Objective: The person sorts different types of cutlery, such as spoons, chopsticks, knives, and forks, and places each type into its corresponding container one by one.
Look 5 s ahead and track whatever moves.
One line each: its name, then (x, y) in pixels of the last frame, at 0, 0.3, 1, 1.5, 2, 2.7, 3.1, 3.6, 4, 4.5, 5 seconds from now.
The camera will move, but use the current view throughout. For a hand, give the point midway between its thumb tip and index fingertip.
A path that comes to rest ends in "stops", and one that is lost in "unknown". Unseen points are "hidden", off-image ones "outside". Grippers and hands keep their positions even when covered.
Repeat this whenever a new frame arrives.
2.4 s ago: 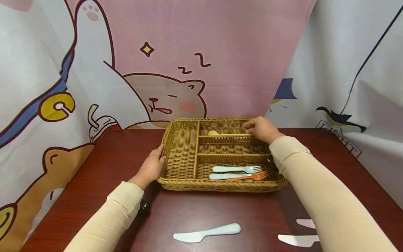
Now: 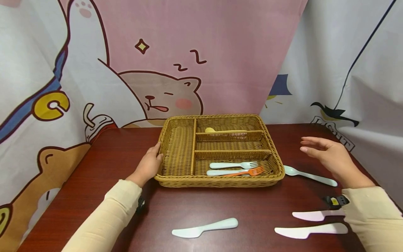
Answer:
mint green plastic spoon: (308, 176) (308, 176) (308, 176) (308, 176) (310, 175) (308, 173) (305, 168) (305, 158) (303, 150) (292, 144) (274, 135)
right hand: (306, 143) (311, 149) (321, 166) (322, 175) (322, 178) (322, 179) (322, 176) (320, 168) (316, 159) (305, 151) (290, 142)

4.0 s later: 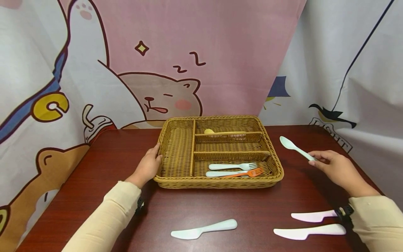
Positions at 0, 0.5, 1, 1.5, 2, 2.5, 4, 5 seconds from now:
mint green plastic spoon: (301, 151) (289, 144) (274, 137) (258, 128) (245, 125) (236, 124) (225, 128) (223, 131)
right hand: (314, 160) (304, 153) (289, 143) (273, 134) (259, 129) (251, 127) (239, 130) (237, 132)

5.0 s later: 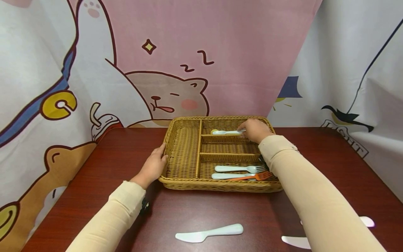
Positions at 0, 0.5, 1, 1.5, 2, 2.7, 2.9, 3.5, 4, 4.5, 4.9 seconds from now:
right hand: (245, 133) (245, 130) (248, 123) (252, 121) (253, 130) (247, 150) (244, 157) (231, 185) (223, 206) (222, 222) (224, 229)

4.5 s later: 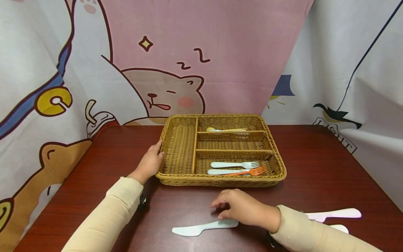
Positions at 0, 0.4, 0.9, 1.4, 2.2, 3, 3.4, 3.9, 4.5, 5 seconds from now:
mint green plastic knife: (205, 227) (205, 227) (205, 227) (205, 226) (201, 218) (190, 171) (185, 156) (178, 144) (174, 138) (171, 138)
right hand: (218, 216) (220, 222) (221, 225) (220, 225) (217, 222) (202, 182) (194, 168) (184, 155) (177, 146) (174, 145)

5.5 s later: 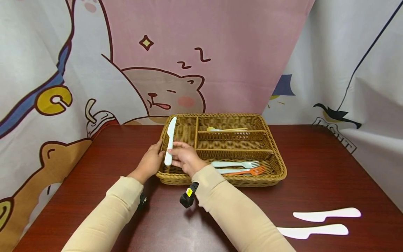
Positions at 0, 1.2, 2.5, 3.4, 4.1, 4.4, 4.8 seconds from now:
mint green plastic knife: (171, 141) (171, 150) (173, 155) stops
right hand: (173, 147) (173, 156) (172, 148) (186, 133) (215, 137) (232, 144) (252, 154)

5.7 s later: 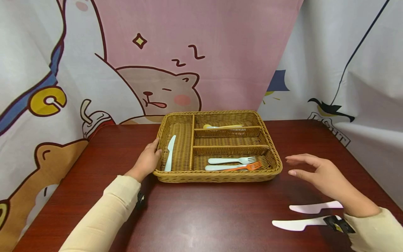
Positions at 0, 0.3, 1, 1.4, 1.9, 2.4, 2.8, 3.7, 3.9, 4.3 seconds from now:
pink plastic knife: (320, 206) (320, 206) (320, 206) (322, 207) (322, 207) (322, 206) (321, 205) (315, 179) (311, 172) (298, 157)
right hand: (292, 166) (305, 176) (322, 197) (329, 204) (331, 207) (333, 208) (333, 208) (321, 183) (317, 176) (304, 161)

